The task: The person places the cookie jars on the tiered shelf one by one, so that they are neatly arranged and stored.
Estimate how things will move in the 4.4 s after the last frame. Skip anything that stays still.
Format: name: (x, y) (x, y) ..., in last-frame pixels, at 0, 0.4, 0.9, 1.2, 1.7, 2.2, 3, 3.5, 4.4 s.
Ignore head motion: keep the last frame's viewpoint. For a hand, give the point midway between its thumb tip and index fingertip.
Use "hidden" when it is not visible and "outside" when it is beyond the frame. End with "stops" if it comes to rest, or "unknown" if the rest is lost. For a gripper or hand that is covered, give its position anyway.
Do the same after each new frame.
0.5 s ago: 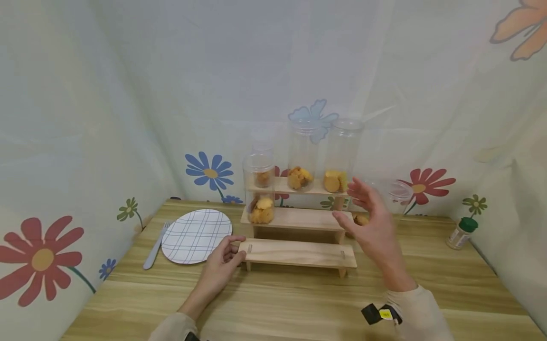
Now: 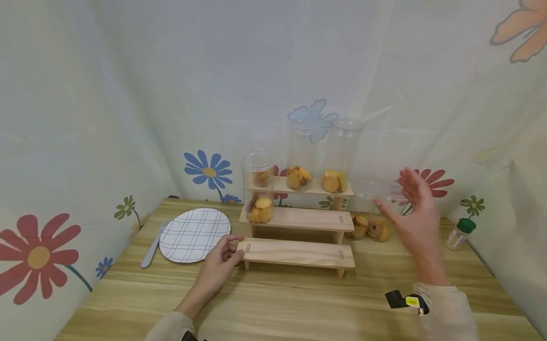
clear cookie jar: (387, 213) (387, 213) (387, 213) (387, 213) (388, 213) (393, 212) (415, 190) (408, 182) (321, 193)
right hand: (381, 184) (396, 187) (395, 199) (387, 208) (379, 213) (382, 212) (406, 192) (394, 185) (311, 192)

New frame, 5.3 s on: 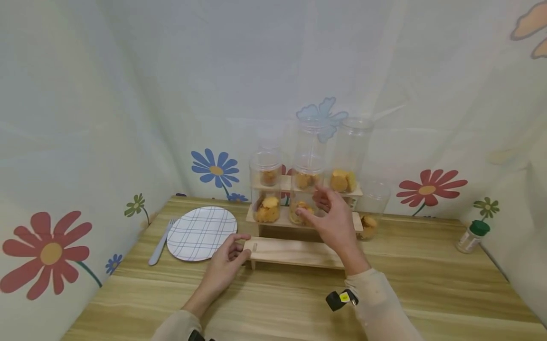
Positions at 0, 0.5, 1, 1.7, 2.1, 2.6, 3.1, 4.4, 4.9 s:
clear cookie jar: (372, 211) (372, 211) (372, 211) (372, 211) (372, 211) (372, 211) (372, 211) (376, 210) (383, 208)
right hand: (300, 196) (300, 196) (310, 197) (356, 190) (378, 187) (382, 191) (375, 202) (363, 213) (370, 212)

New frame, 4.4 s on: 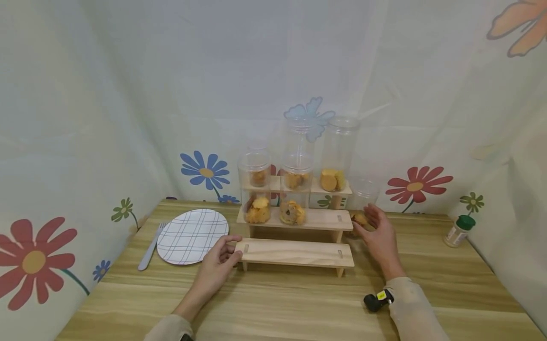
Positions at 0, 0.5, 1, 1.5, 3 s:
clear cookie jar: (362, 207) (370, 205) (378, 196) (389, 185) (341, 195)
right hand: (354, 211) (360, 210) (368, 203) (377, 190) (334, 198)

